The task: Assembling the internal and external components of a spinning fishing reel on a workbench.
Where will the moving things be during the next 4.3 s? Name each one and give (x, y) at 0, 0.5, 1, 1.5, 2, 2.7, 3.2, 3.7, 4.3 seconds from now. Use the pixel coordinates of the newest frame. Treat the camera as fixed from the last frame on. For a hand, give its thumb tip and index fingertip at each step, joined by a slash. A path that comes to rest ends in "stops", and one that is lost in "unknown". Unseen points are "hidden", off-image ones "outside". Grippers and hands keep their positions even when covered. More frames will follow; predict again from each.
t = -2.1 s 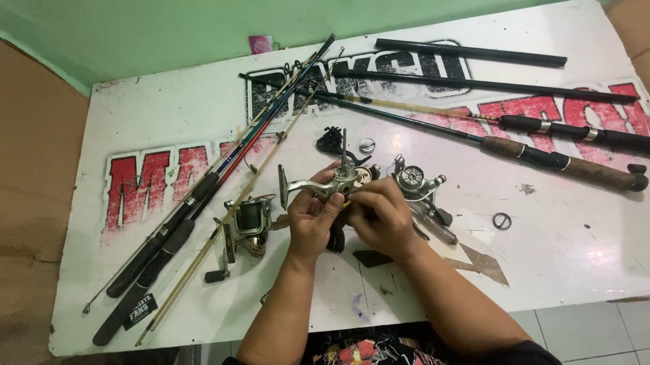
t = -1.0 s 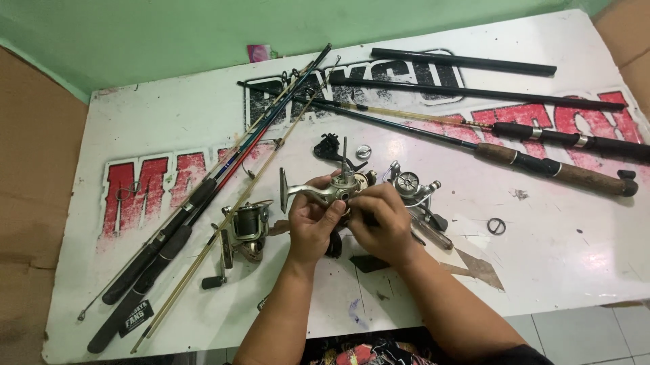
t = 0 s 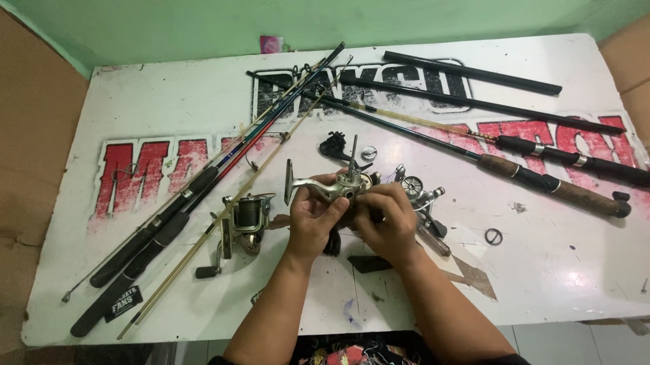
silver spinning reel body: (341, 189) (342, 187) (344, 184) (344, 190) (353, 189) (356, 184) (356, 183) (331, 176) (331, 178)
left hand: (348, 200)/(336, 178) (346, 197)/(337, 175) (341, 196)/(337, 174) (349, 200)/(345, 178) (358, 205)/(354, 185) (352, 194)/(362, 191) (351, 192)/(362, 192) (333, 182)/(344, 177) (344, 187)/(313, 150)
right hand: (362, 203)/(360, 199) (357, 204)/(350, 200) (375, 187)/(374, 183) (366, 193)/(362, 191) (385, 178)/(387, 172) (377, 173)/(377, 170) (378, 175)/(374, 173) (406, 174)/(405, 168) (381, 182)/(383, 168)

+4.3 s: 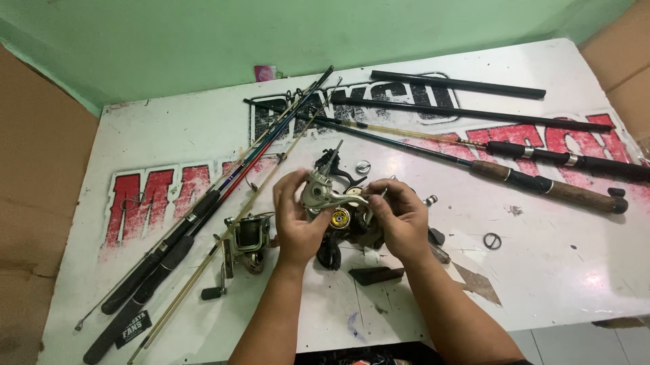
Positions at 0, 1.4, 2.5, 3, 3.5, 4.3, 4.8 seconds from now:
silver spinning reel body: (322, 196) (340, 204) (337, 207) stops
left hand: (335, 204)/(303, 171) (354, 220)/(341, 196) (343, 230)/(340, 197) (354, 228)/(345, 197) stops
right hand: (370, 197)/(371, 183) (365, 202)/(360, 197) (380, 191)/(373, 189) (373, 199)/(367, 196) (371, 200)/(363, 200) (385, 190)/(378, 187) (389, 185)/(386, 180)

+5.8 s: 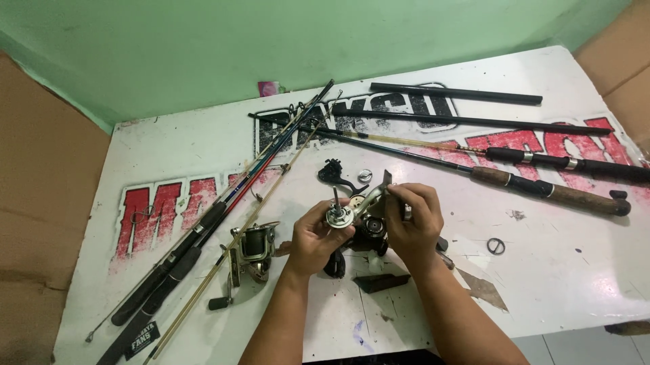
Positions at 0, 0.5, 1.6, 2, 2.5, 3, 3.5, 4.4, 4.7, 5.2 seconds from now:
silver spinning reel body: (342, 215) (335, 208) (335, 205) (334, 205) (334, 206) (333, 206) (340, 198) (342, 201) (330, 197) (338, 202)
left hand: (356, 231)/(348, 203) (349, 223)/(339, 197) (343, 224)/(329, 193) (346, 224)/(327, 192) (345, 224)/(326, 193) (347, 223)/(327, 194) (342, 224)/(328, 197) (337, 213)/(332, 192) (319, 211)/(318, 191) (329, 211)/(332, 188)
right hand: (392, 191)/(390, 186) (355, 213)/(351, 209) (346, 222)/(342, 220) (353, 217)/(350, 213) (351, 220)/(346, 216) (349, 222)/(344, 217) (352, 216)/(358, 199) (354, 208)/(351, 195) (361, 203)/(367, 189) (345, 221)/(345, 215)

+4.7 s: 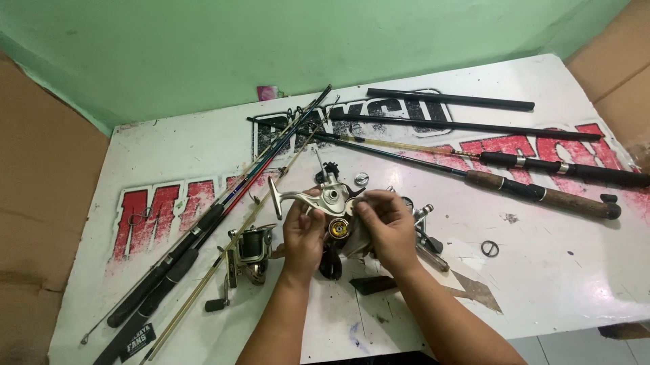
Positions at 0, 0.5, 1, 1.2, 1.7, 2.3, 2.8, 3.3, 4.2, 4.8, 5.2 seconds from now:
silver spinning reel body: (329, 200) (337, 205) (342, 207) (341, 210) (345, 208) (345, 213) (344, 210) stops
left hand: (318, 214)/(317, 194) (328, 213)/(331, 191) (328, 217)/(333, 199) (327, 219)/(333, 203) (333, 215)/(338, 197) (354, 228)/(353, 210) (349, 224)/(351, 206) (346, 219)/(348, 200) (346, 220)/(341, 198) stops
right hand: (359, 206)/(365, 193) (344, 224)/(344, 217) (352, 219)/(352, 214) (355, 217)/(355, 213) (354, 221)/(354, 217) (362, 214)/(360, 214) (353, 222)/(353, 220) (354, 221)/(351, 220) (363, 212)/(359, 212) (358, 217)/(356, 216) (357, 214)/(353, 209)

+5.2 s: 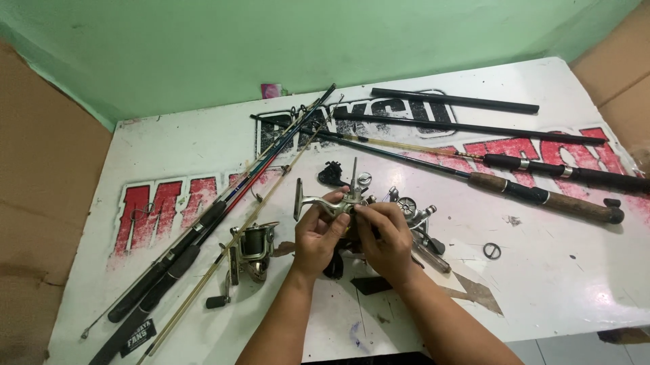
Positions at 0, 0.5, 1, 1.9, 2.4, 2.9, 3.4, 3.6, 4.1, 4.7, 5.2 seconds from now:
left hand: (347, 216)/(342, 196) (349, 218)/(342, 195) (349, 219)/(343, 195) (346, 219)/(340, 197) (344, 219)/(338, 197) (347, 219)/(342, 197) (341, 214)/(333, 190) (341, 214)/(333, 190) (344, 218)/(330, 194) stops
right hand: (360, 213)/(356, 208) (357, 212)/(359, 205) (360, 212)/(364, 209) (355, 218)/(357, 213) (353, 222)/(352, 218) (358, 218)/(356, 214) (352, 223)/(351, 219) (354, 221)/(353, 218) (355, 218)/(356, 214) (354, 220)/(355, 217) (349, 224)/(350, 220)

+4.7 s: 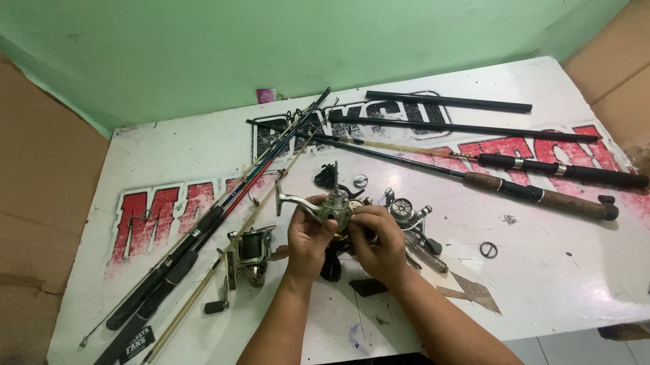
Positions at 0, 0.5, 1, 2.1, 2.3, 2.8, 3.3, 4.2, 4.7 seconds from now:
silver spinning reel body: (333, 209) (331, 208) (333, 209) (331, 203) (326, 195) (326, 191) (327, 194) (331, 193) (336, 192)
left hand: (339, 222)/(325, 196) (332, 218)/(323, 195) (338, 222)/(327, 198) (335, 214)/(322, 189) (333, 207)/(319, 181) (331, 209)/(312, 175) (330, 211)/(316, 178) (327, 208)/(314, 175) (336, 209)/(329, 180)
right hand: (350, 222)/(352, 219) (345, 226)/(346, 222) (351, 220)/(353, 217) (349, 213)/(349, 211) (346, 205)/(347, 202) (342, 207)/(343, 201) (344, 208)/(344, 204) (344, 206)/(346, 202) (350, 200)/(350, 194)

